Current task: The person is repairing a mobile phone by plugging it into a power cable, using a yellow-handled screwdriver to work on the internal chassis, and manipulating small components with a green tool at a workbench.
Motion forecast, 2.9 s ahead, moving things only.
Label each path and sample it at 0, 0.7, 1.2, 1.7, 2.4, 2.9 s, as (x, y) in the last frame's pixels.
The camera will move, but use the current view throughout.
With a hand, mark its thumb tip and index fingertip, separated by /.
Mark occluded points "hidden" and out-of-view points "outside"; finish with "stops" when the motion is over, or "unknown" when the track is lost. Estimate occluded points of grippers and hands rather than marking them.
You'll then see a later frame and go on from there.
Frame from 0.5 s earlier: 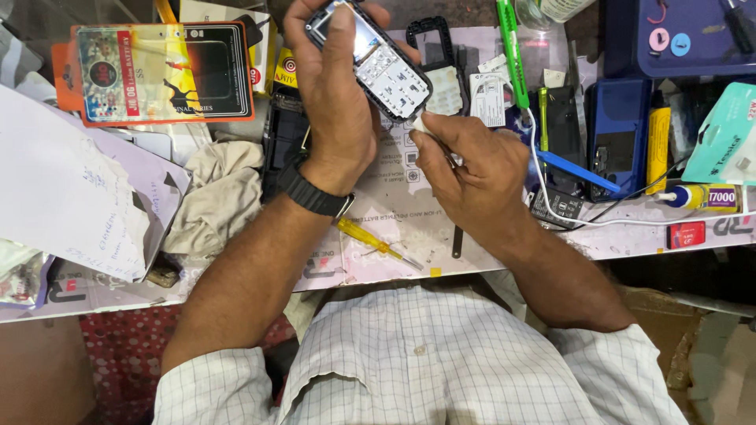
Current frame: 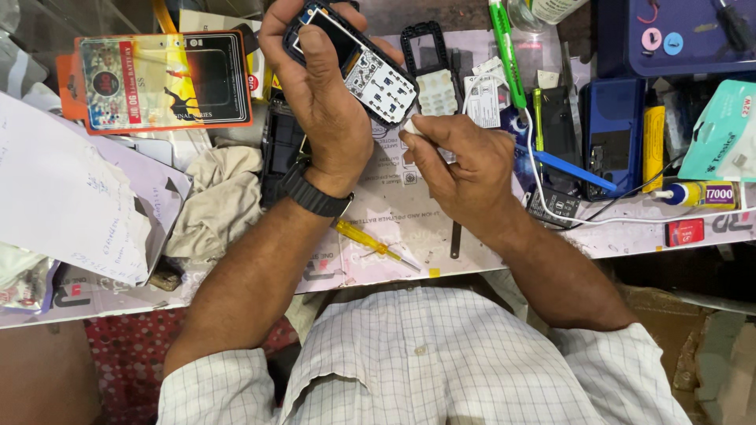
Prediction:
opened black keypad phone: (360, 68) (359, 69) (356, 70) (393, 98) stops
white charging cable: (410, 126) (409, 127) (408, 130) (434, 115) (427, 111) (426, 115)
left hand: (307, 42)/(312, 12) (314, 31)/(316, 16) (311, 28)/(310, 12) (366, 61)/(384, 55) (370, 68)/(394, 78) (369, 68)/(393, 79)
right hand: (409, 136)/(419, 123) (409, 137)/(415, 122) (408, 141)/(417, 126) (427, 130)/(450, 111) (422, 126)/(441, 109) (426, 127)/(439, 110)

